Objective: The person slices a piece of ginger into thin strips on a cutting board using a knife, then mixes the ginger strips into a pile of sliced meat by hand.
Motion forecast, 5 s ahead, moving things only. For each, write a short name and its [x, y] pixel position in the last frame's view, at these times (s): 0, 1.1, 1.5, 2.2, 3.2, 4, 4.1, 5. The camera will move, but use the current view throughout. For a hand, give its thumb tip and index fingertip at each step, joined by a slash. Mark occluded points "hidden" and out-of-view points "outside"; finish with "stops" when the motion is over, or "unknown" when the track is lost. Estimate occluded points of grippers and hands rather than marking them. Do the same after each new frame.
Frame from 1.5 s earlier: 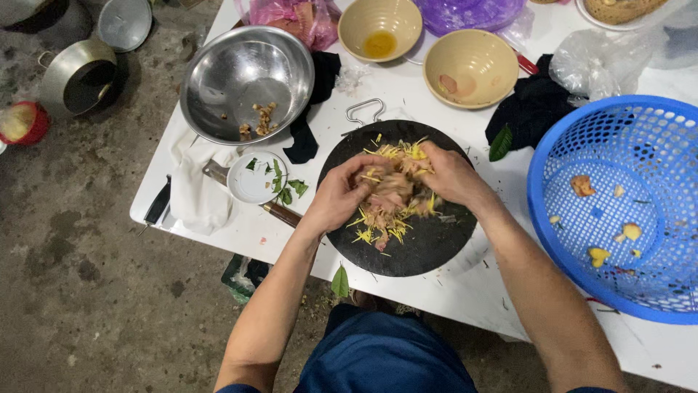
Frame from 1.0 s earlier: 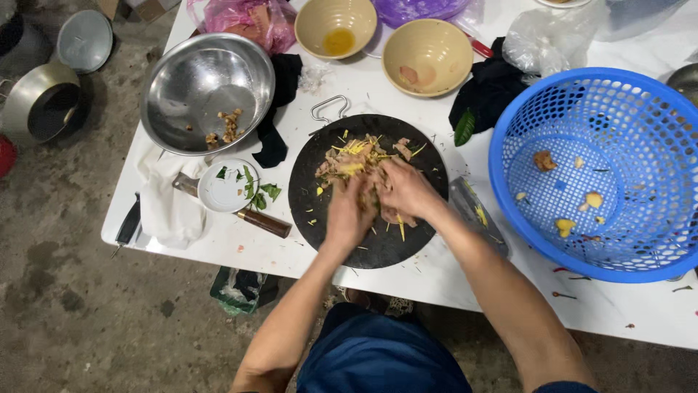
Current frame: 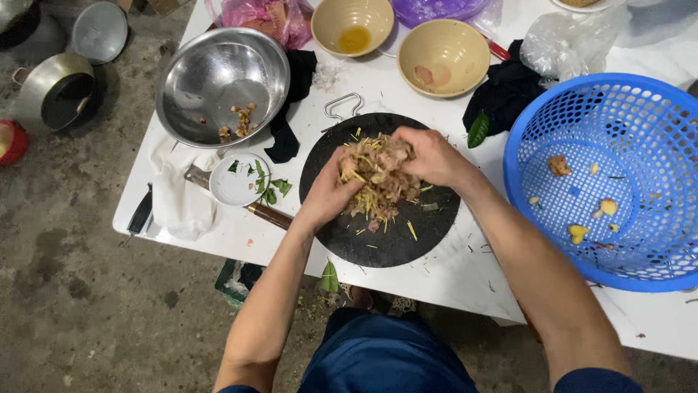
pile of sliced meat with ginger strips: [376, 177] [370, 177] [370, 177] [390, 184] [373, 185] [386, 178] [387, 183] [391, 183]
broad knife with light brown wooden handle: hidden [492, 225] [457, 249] [499, 205] hidden [482, 214] stops
left hand: [363, 182]/[359, 155] [432, 264]/[449, 236] [431, 245]/[426, 195] [350, 176]/[355, 173] [351, 163]/[368, 127] [351, 180]/[359, 165] [353, 155]/[350, 141] [368, 167]/[374, 156]
right hand: [393, 170]/[392, 155] [502, 292]/[513, 264] [495, 302]/[495, 272] [477, 225]/[480, 208] [399, 155]/[394, 142] [404, 212]/[420, 169] [403, 177]/[416, 155] [412, 165]/[406, 158]

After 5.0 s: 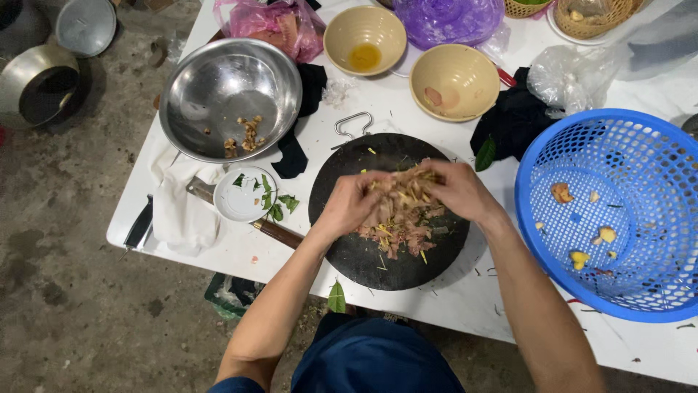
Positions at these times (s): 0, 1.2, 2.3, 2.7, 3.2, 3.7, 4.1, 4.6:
knife with dark wooden handle: [258, 224] [258, 224] [258, 224] [258, 224] [258, 224] [258, 224] [258, 224] [301, 184]
stainless steel bowl with food scraps: [231, 100] [231, 100] [243, 113] [242, 94] [207, 79] [72, 140] [110, 135] [160, 116]
small white plate: [244, 194] [244, 194] [244, 194] [244, 194] [246, 196] [311, 142] [328, 135] [328, 135]
bunch of white paper towels: [183, 207] [183, 207] [183, 207] [183, 207] [183, 207] [183, 207] [220, 187] [264, 149]
left hand: [382, 190]/[387, 178] [384, 160]/[383, 140] [214, 155]/[207, 163] [221, 136]/[223, 139] [184, 123]/[194, 123] [70, 202]/[77, 200] [104, 197]/[111, 196] [159, 176]/[165, 171]
right hand: [423, 188]/[416, 180] [425, 149]/[416, 141] [455, 212]/[458, 199] [429, 221]/[437, 210] [264, 234]/[233, 225] [314, 174]/[286, 167] [243, 184]/[219, 181] [294, 129]/[288, 126]

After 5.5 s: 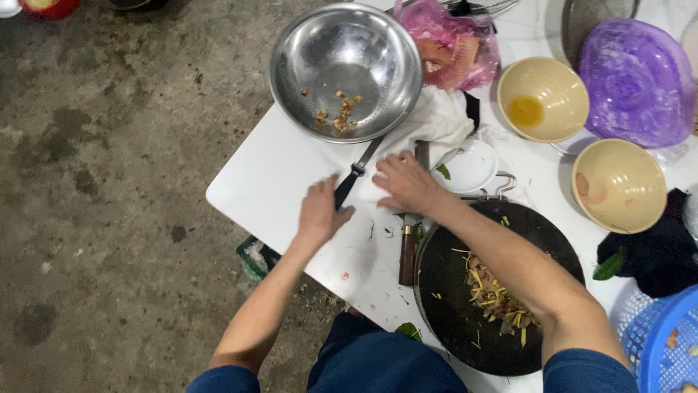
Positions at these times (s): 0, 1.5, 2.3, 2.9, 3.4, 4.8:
knife with dark wooden handle: [412, 218] [393, 218] [559, 287] [578, 290] stops
honing steel with black handle: [357, 170] [342, 216] [342, 216] [342, 216] [352, 192] [364, 213]
bunch of white paper towels: [420, 131] [417, 137] [422, 138] [246, 168] [273, 182] [281, 189]
left hand: [356, 210]/[333, 178] [383, 167]/[381, 138] [386, 144]/[394, 129] [167, 218]/[166, 178] [260, 251]/[262, 223] [272, 230]/[284, 219]
right hand: [379, 206]/[380, 179] [400, 227]/[410, 201] [541, 346]/[568, 303] [355, 258]/[349, 236] [365, 206]/[362, 194] [393, 135]/[380, 136]

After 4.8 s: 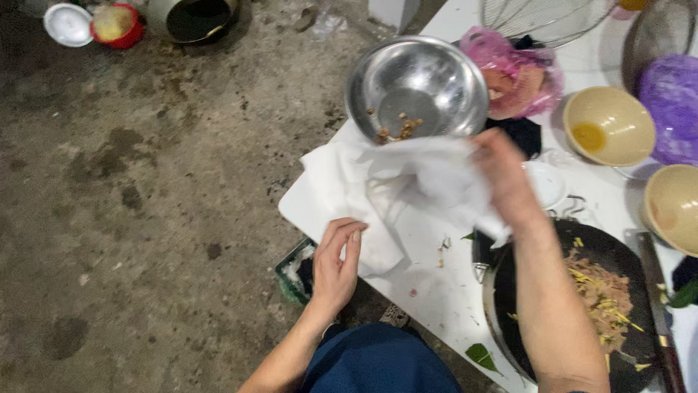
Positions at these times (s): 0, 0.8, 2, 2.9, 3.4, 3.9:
bunch of white paper towels: [347, 202] [343, 183] stops
single white paper towel sheet: [442, 180] [325, 246] [324, 208] [376, 247] [374, 251] [403, 265]
pink fish fillet: [523, 91] [495, 85] [600, 19] [424, 222] [396, 244] [416, 265]
left hand: [357, 237]/[364, 228] [328, 220]/[332, 205] [331, 206]/[324, 167] [369, 241]/[391, 209] [334, 212]/[382, 219] [396, 282]/[430, 246]
right hand: [481, 151]/[467, 152] [513, 77]/[533, 64] outside [368, 169]/[352, 193] [426, 243]/[413, 232] [444, 281]/[435, 241]

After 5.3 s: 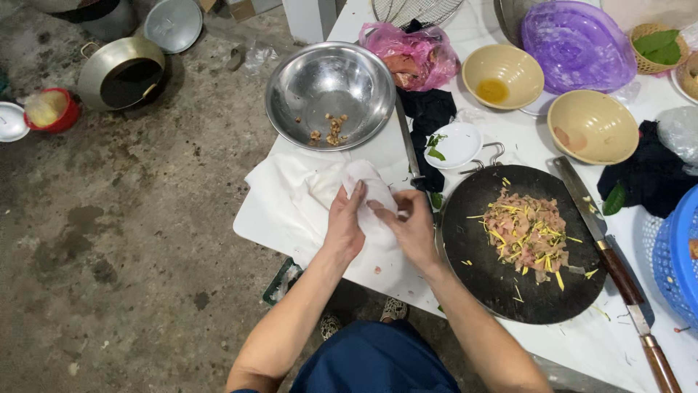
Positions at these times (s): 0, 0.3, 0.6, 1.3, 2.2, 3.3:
single white paper towel sheet: [369, 199] [383, 194] [405, 170] [441, 97] stops
pink fish fillet: [371, 201] [383, 195] [409, 168] [446, 91] stops
left hand: [360, 186]/[362, 176] [364, 180]/[370, 173] [393, 175]/[386, 159] [423, 110]/[401, 105] [338, 234]/[317, 211] [303, 213]/[273, 211]
right hand: [375, 211]/[393, 198] [398, 207]/[408, 188] [408, 197]/[413, 176] [454, 118]/[458, 103] [416, 59]/[414, 54] [388, 126]/[396, 125]

